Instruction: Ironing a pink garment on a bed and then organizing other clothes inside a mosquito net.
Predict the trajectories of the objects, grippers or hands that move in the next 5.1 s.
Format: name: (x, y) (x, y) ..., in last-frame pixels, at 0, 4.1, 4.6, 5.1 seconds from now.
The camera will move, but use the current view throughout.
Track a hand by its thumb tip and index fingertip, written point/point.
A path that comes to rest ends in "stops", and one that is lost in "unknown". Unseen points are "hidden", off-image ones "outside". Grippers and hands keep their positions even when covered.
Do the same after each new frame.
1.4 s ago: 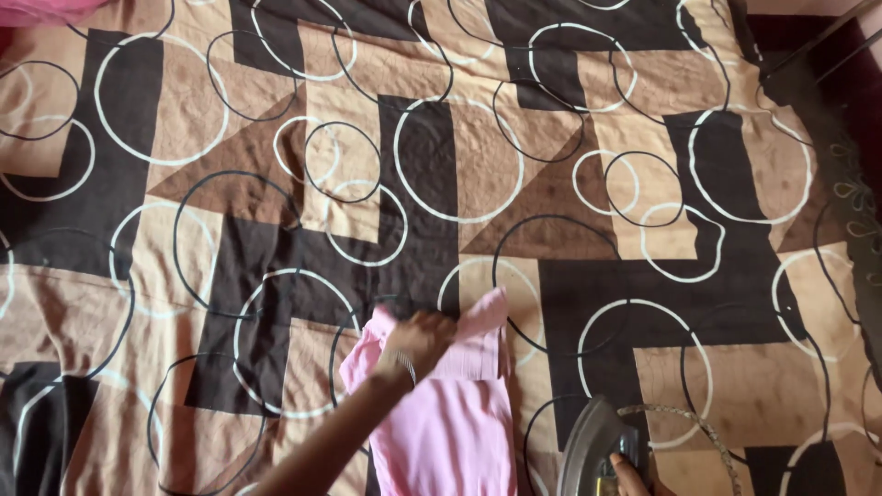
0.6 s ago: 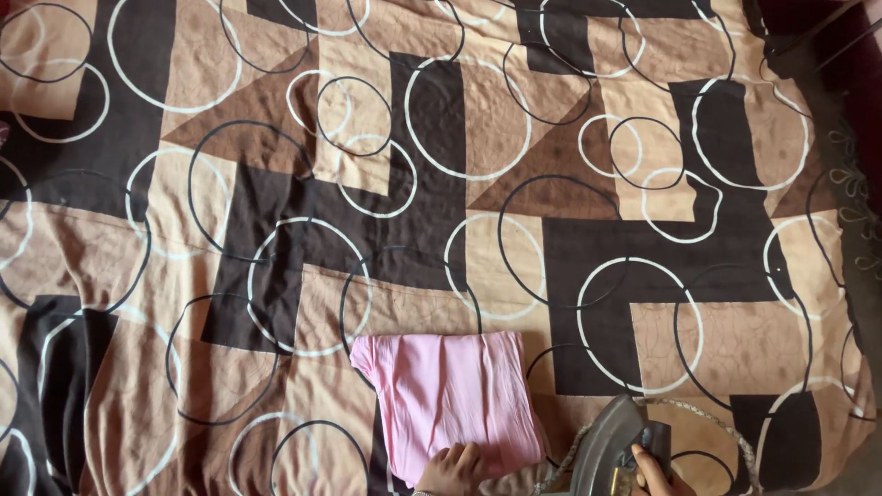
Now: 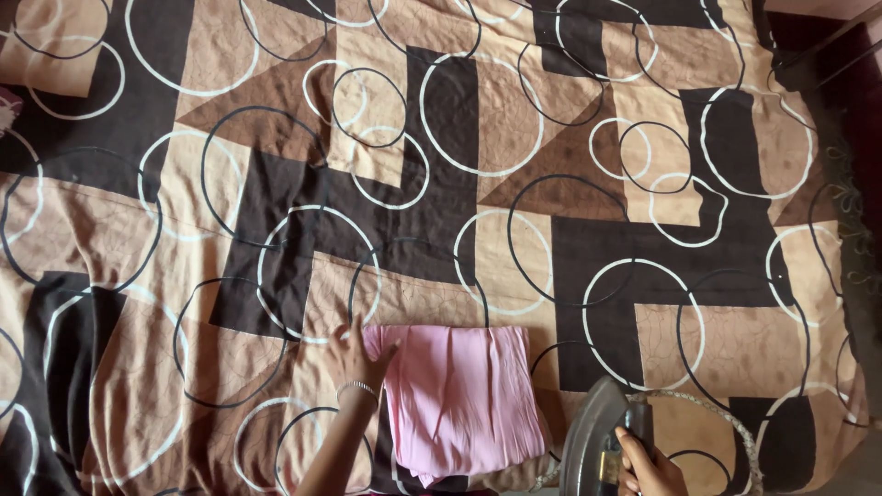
pink garment: (458, 401) (416, 367) (412, 362) (425, 355)
grey corded iron: (608, 441) (596, 414) (579, 403) (557, 388)
left hand: (396, 340)/(349, 312) (391, 316)/(374, 306) (481, 304)/(482, 289) (355, 322)/(314, 327)
right hand: (622, 437)/(618, 451) (613, 431)/(602, 421) unknown

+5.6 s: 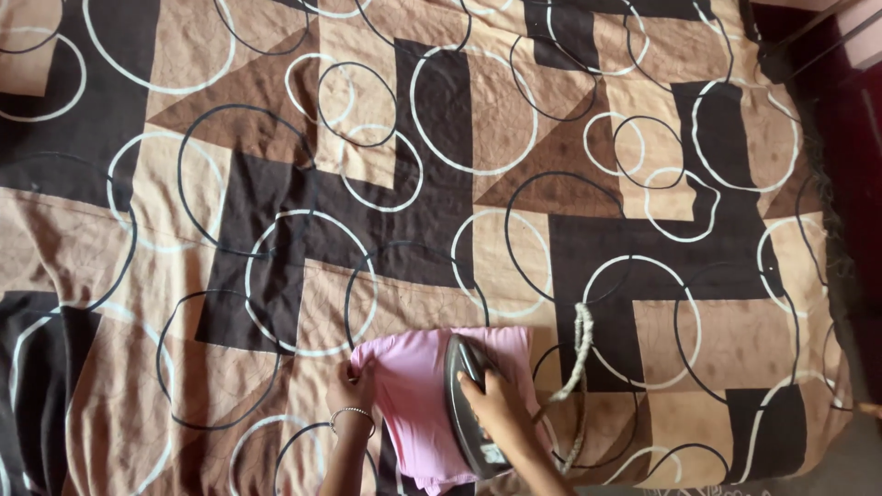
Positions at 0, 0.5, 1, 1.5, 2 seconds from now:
pink garment: (434, 402) (447, 398) (447, 398) (450, 389) (450, 389)
grey corded iron: (478, 404) (516, 375) (546, 403) (543, 408) (507, 360)
left hand: (373, 365)/(361, 377) (375, 358)/(364, 370) (373, 355)/(364, 362) (418, 370)/(398, 325) (424, 414)/(405, 333)
right hand: (462, 379)/(474, 396) (506, 339)/(513, 357) (549, 364)/(553, 384) (533, 379)/(546, 400) (508, 322)/(512, 342)

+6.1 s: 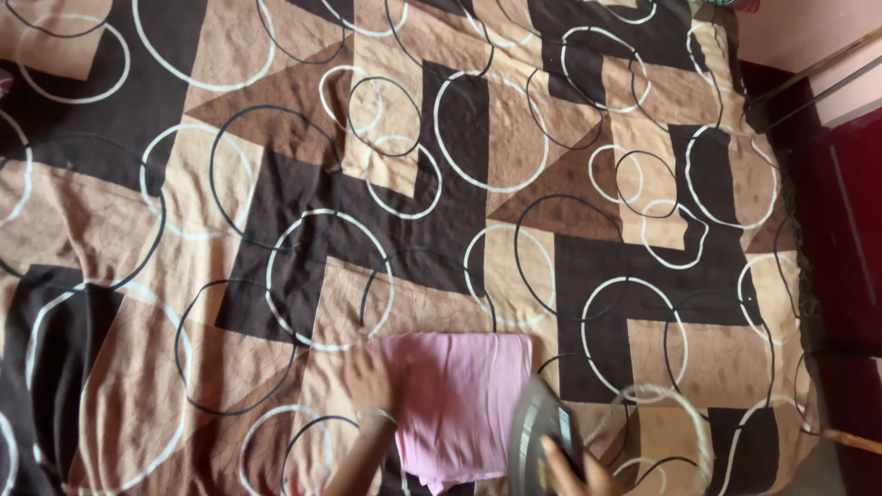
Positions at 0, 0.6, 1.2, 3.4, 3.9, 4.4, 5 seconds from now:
pink garment: (458, 404) (467, 412) (474, 405) (473, 413) (462, 414) (465, 405) (483, 405)
grey corded iron: hidden (468, 398) (457, 406) hidden hidden (558, 472) (477, 444)
left hand: (410, 365)/(386, 338) (388, 356)/(383, 351) (386, 359)/(383, 355) (452, 377)/(455, 346) (442, 394)/(432, 371) (417, 389)/(415, 359) (412, 409)/(390, 361)

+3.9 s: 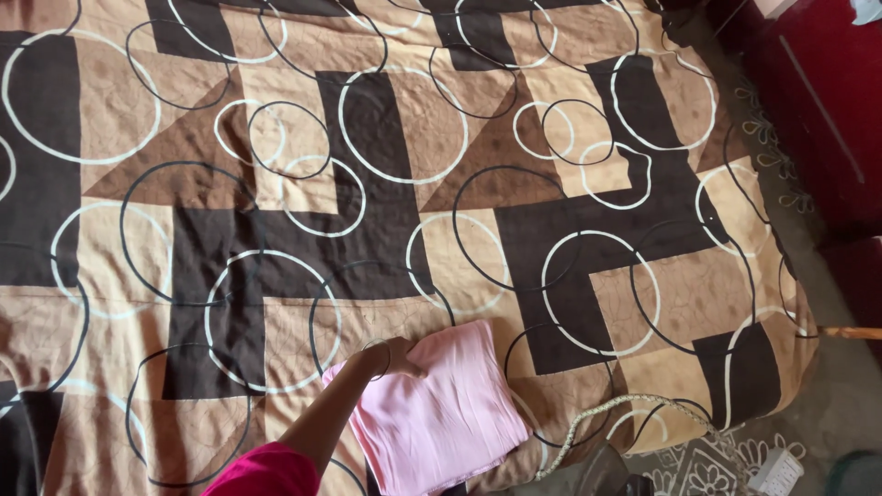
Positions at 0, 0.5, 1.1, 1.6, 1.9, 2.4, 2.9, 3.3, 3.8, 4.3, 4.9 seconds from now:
pink garment: (434, 406) (425, 404) (439, 405) (439, 405) (439, 405) (439, 405) (436, 418) (429, 427) (410, 384) (424, 361) (417, 365)
grey corded iron: hidden (555, 437) (458, 431) (483, 421) (507, 385) (526, 382) (594, 440) (584, 440) (587, 442) (591, 446) (553, 417)
left hand: (424, 380)/(415, 355) (393, 383)/(388, 352) (389, 405)/(358, 362) (396, 410)/(357, 360) (396, 411)/(353, 364) (398, 432)/(349, 362) (416, 388)/(400, 359) (402, 411)/(391, 379) (391, 360)/(389, 347) (429, 423)/(436, 394) (386, 432)/(358, 417)

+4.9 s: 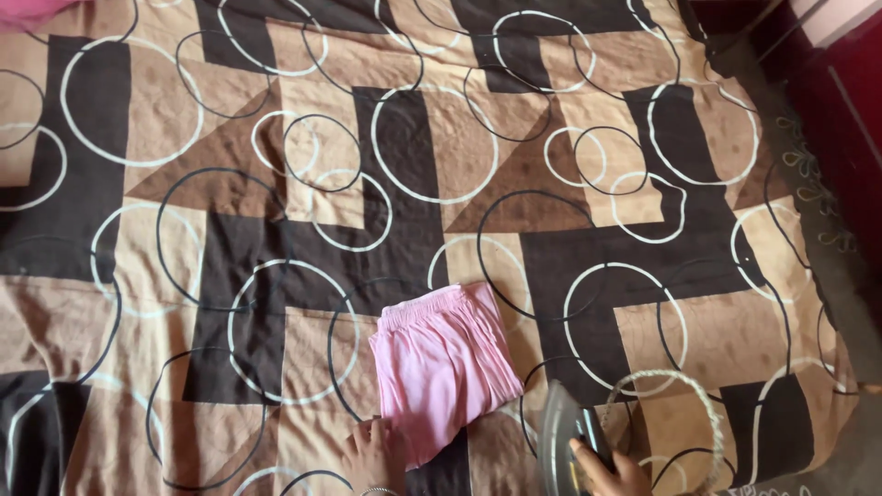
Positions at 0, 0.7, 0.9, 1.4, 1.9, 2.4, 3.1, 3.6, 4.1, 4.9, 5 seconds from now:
pink garment: (441, 372) (451, 362) (446, 357) (446, 357) (466, 348) (471, 340) (475, 344) (438, 345) stops
grey corded iron: (572, 444) (521, 419) (493, 404) (482, 377) (494, 385) (462, 386) (448, 378) (458, 390) (462, 396) (433, 388) (448, 399)
left hand: (404, 436)/(379, 419) (403, 422)/(392, 412) (408, 384)/(400, 382) (392, 380)/(384, 380) (421, 288)/(419, 286) (425, 301)/(420, 301) (417, 291)/(418, 289) (331, 426)/(333, 417) (383, 457)/(374, 445) (343, 453)/(339, 440) (336, 452)/(340, 441)
right hand: (593, 471)/(578, 453) (513, 414)/(522, 429) (481, 389)/(491, 404) (472, 359)/(484, 377) (481, 376)/(496, 393) (448, 374)/(458, 390) (415, 373)/(442, 374) (421, 391)/(447, 386) (428, 404)/(453, 394) (399, 401)/(430, 396) (418, 413)/(444, 405)

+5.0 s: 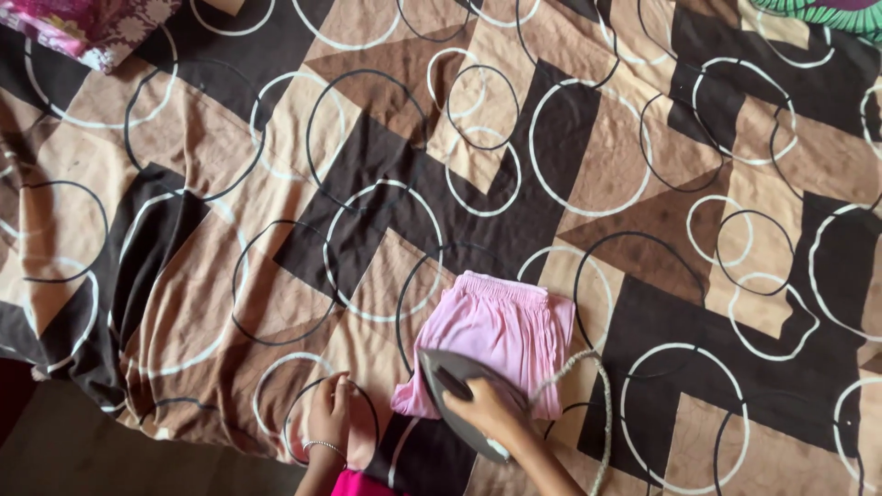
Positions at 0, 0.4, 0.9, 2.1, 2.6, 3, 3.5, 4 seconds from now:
pink garment: (489, 344) (507, 351) (502, 349) (509, 349) (514, 357) stops
grey corded iron: (473, 401) (539, 426) (504, 364) (528, 404) (482, 370) (475, 360) (472, 406) (525, 407)
left hand: (346, 381)/(349, 374) (437, 401)/(429, 386) (417, 401)/(413, 394) (441, 421)/(427, 404) (380, 426)/(386, 408) (363, 413)/(363, 399) (354, 408)/(354, 398) (453, 445)/(453, 425)
right hand: (445, 396)/(463, 403) (535, 421)/(536, 428) (506, 337)/(507, 360) (535, 375)/(542, 400) (491, 341)/(489, 361) (486, 326)/(480, 349) (476, 380)/(480, 403) (521, 383)/(525, 406)

